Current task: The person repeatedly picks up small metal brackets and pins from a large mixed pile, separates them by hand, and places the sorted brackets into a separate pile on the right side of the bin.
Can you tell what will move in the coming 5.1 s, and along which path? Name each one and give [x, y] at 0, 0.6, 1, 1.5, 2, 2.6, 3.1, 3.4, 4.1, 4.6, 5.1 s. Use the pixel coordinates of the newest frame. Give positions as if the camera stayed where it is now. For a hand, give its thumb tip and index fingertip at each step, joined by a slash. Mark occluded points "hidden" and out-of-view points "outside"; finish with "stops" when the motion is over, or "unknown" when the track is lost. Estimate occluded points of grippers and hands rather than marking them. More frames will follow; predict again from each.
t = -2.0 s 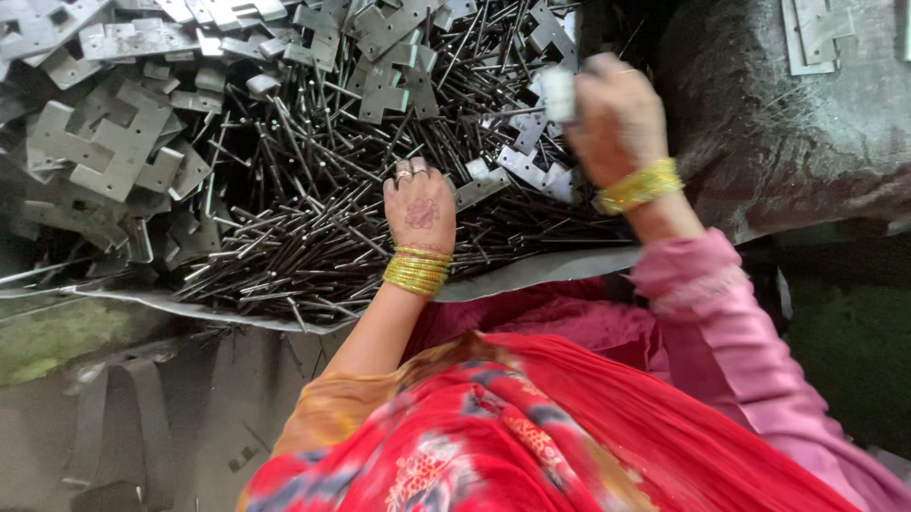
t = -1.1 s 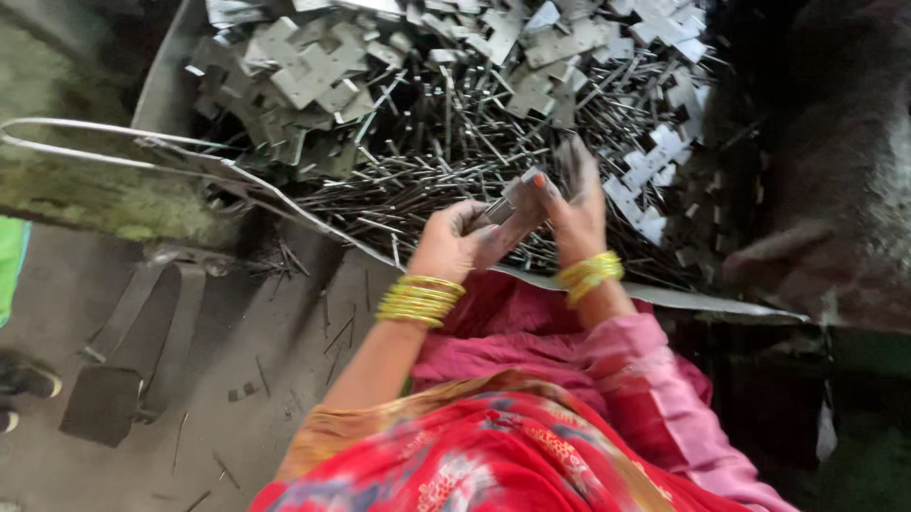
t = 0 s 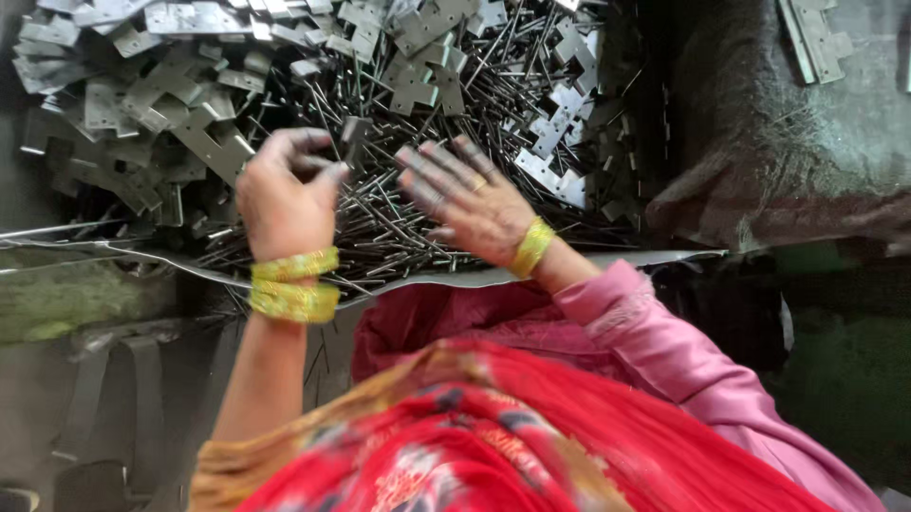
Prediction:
steel hinge leaf: hidden [525, 96] [764, 123] [580, 215] [592, 200] [428, 234] [633, 59] [858, 43] [827, 28] hidden hidden
steel hinge leaf: hidden hidden hidden [540, 179] [551, 152] [402, 242] hidden hidden hidden hidden hidden
steel hinge leaf: hidden hidden hidden hidden hidden hidden [126, 170] [211, 174] hidden hidden hidden
steel hinge leaf: hidden hidden hidden hidden hidden hidden hidden hidden [500, 94] [625, 177] [507, 170]
steel hinge leaf: hidden hidden hidden hidden hidden hidden hidden hidden [545, 65] [548, 89] [482, 187]
left hand: [342, 176]/[324, 153] [418, 198]/[416, 189] [508, 155]/[505, 155] [521, 160]/[505, 150] [523, 149]/[517, 149] [402, 237]/[400, 221] [204, 196]/[183, 193] [212, 178]/[173, 143] [344, 207]/[332, 188] [527, 89]/[530, 89] [480, 141]/[480, 131]
right hand: [436, 233]/[411, 162] [541, 90]/[535, 91] [758, 96]/[796, 60] [580, 189]/[575, 183] [592, 180]/[585, 170] [426, 220]/[425, 184] [645, 79]/[665, 67] [847, 49]/[903, 40] [511, 108]/[516, 102] [625, 149]/[611, 151] [532, 150]/[492, 154]

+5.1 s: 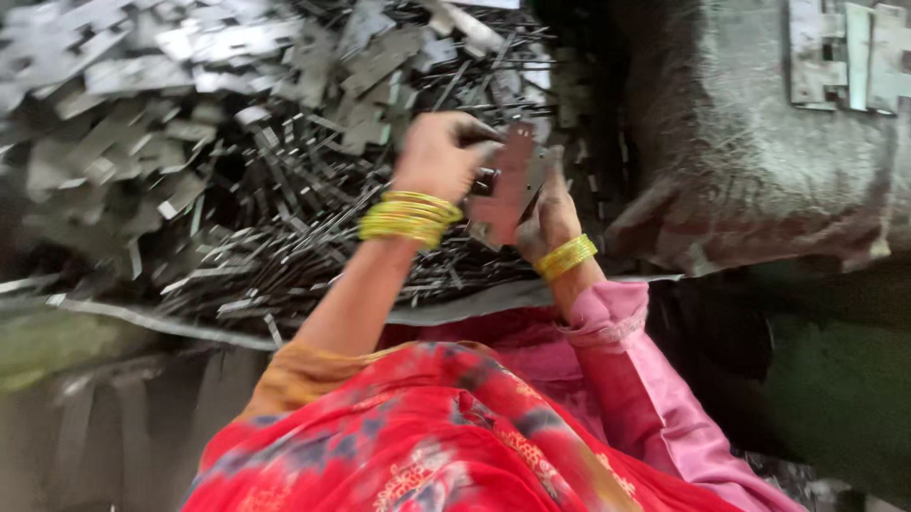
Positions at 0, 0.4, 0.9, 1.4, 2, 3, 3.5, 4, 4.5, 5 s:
steel hinge leaf: [524, 178] [477, 201] [527, 148] [669, 139] [807, 73] hidden hidden hidden hidden hidden
steel hinge leaf: [498, 192] [462, 224] hidden hidden hidden hidden hidden hidden hidden hidden
steel hinge leaf: hidden hidden hidden hidden [504, 143] [504, 240] [539, 243] [446, 266] [595, 249] [830, 144]
steel hinge leaf: hidden hidden hidden hidden hidden [399, 208] [514, 261] [439, 259] hidden hidden
left hand: [500, 147]/[500, 137] [458, 224]/[458, 212] [255, 218]/[253, 193] [332, 160]/[286, 116] [403, 223]/[397, 212] [402, 239]/[403, 224] [528, 206]/[522, 191] [431, 264]/[441, 244] [275, 102]/[271, 110] [320, 188]/[311, 215]
right hand: [550, 159]/[511, 161] [484, 181]/[484, 159] [559, 177]/[561, 164] [658, 142]/[676, 129] [516, 146]/[515, 147] [505, 217]/[498, 211] [576, 196]/[525, 194] [459, 262]/[468, 241] [593, 258]/[603, 248] [727, 105]/[788, 96]

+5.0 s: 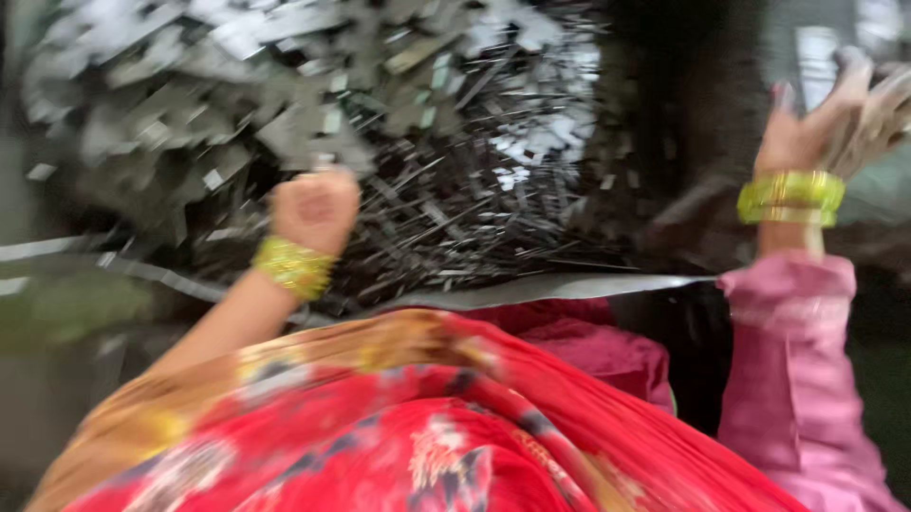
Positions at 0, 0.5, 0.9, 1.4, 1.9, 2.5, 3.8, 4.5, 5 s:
steel hinge leaf: [306, 135] [328, 167] stops
steel hinge leaf: hidden hidden [506, 166] [562, 199] [535, 206] [548, 151] [853, 84] stops
steel hinge leaf: hidden hidden [375, 136] [467, 156] [506, 204] hidden hidden hidden hidden
steel hinge leaf: hidden hidden hidden hidden hidden hidden hidden [783, 224] [821, 252]
left hand: [333, 173]/[324, 200] [423, 195]/[416, 172] [427, 129]/[423, 123] [471, 147]/[459, 136] [505, 187]/[487, 178] [381, 174]/[347, 154] [445, 169]/[438, 157] [626, 98]/[631, 87] [602, 128]/[595, 128]
right hand: [747, 81]/[809, 70] [477, 190]/[470, 182] [514, 186]/[522, 177] [558, 169]/[546, 166] [540, 168]/[521, 170] [574, 173]/[577, 161] [580, 141]/[582, 141] [740, 210]/[737, 209] [815, 232]/[806, 235]

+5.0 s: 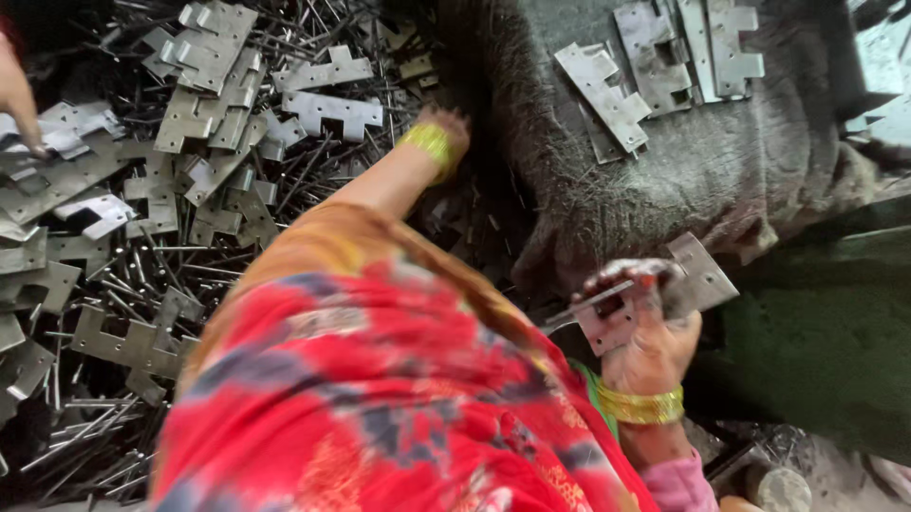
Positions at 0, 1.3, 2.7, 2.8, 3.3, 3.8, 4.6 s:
steel hinge leaf: [658, 294] [668, 365] [319, 415] [297, 422] [179, 458] outside [354, 227]
steel hinge leaf: hidden hidden [271, 295] [232, 296] [240, 334] [241, 391] hidden
left hand: [458, 148]/[453, 149] [451, 167]/[449, 155] [251, 306]/[242, 285] [217, 313]/[209, 292] [224, 358]/[209, 342] [255, 395]/[256, 378] [130, 334]/[131, 332]
right hand: [641, 276]/[642, 270] [695, 316]/[676, 310] [403, 296]/[393, 284] [383, 297]/[373, 285] [329, 295]/[297, 300] [240, 377]/[235, 324] [404, 170]/[457, 129]

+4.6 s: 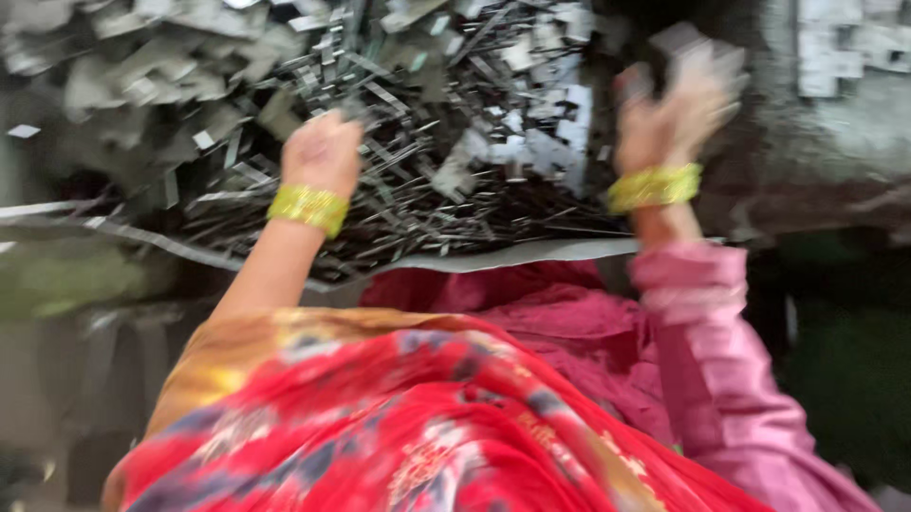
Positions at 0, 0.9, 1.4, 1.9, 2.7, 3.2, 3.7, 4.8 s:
steel hinge leaf: [695, 60] [841, 74] [841, 74] [841, 74] [841, 74] hidden hidden hidden
steel hinge leaf: [342, 121] [342, 161] [342, 161] [342, 161] [342, 161] hidden hidden hidden
steel hinge leaf: hidden [514, 112] [566, 204] [534, 207] [418, 257] [882, 52] [866, 16] [866, 16]
steel hinge leaf: hidden hidden hidden hidden hidden [346, 121] [511, 183] hidden
left hand: [347, 142]/[351, 139] [467, 175]/[458, 166] [432, 168]/[417, 167] [472, 181]/[490, 177] [445, 222]/[447, 209] [341, 112]/[335, 121] [492, 129]/[495, 111] [436, 179]/[437, 176]
right hand: [634, 77]/[697, 54] [504, 108]/[521, 104] [537, 163]/[532, 158] [535, 158]/[518, 160] [477, 220]/[487, 196] [777, 46]/[832, 44] [505, 178]/[493, 162] [564, 103]/[576, 96]

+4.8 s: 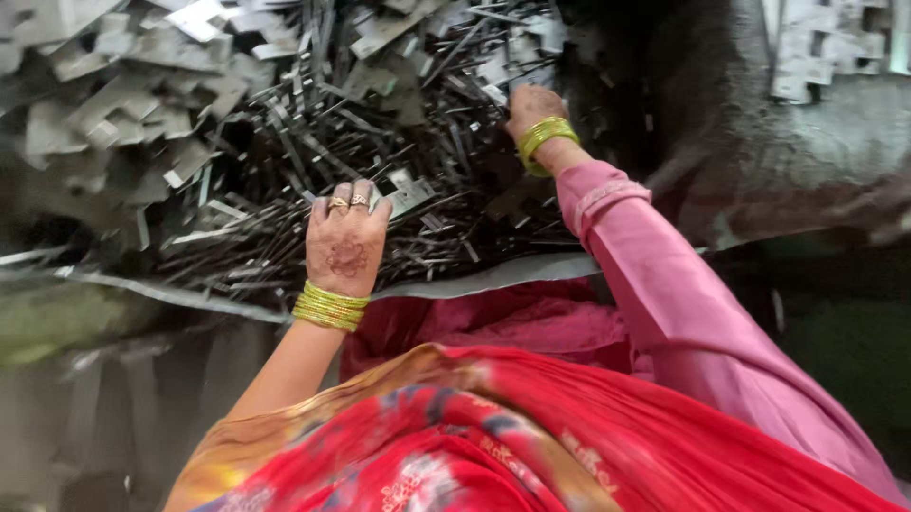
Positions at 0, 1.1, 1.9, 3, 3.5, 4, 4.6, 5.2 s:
steel hinge leaf: [501, 94] [452, 191] [540, 88] hidden hidden hidden hidden hidden
steel hinge leaf: hidden hidden hidden [478, 93] [603, 159] [411, 208] [479, 191] [685, 9]
steel hinge leaf: hidden hidden hidden hidden [490, 188] [389, 239] hidden hidden
left hand: [385, 214]/[386, 211] [425, 213]/[406, 203] [179, 160]/[188, 169] [404, 215]/[403, 214] [462, 210]/[460, 208] [398, 230]/[386, 217] [201, 108]/[183, 102] [263, 133]/[265, 124]
right hand: [512, 115]/[524, 107] [449, 164]/[426, 169] [558, 116]/[572, 110] [503, 98]/[500, 106] [620, 124]/[582, 129] [399, 187]/[385, 184] [489, 200]/[495, 192] [648, 39]/[653, 30]

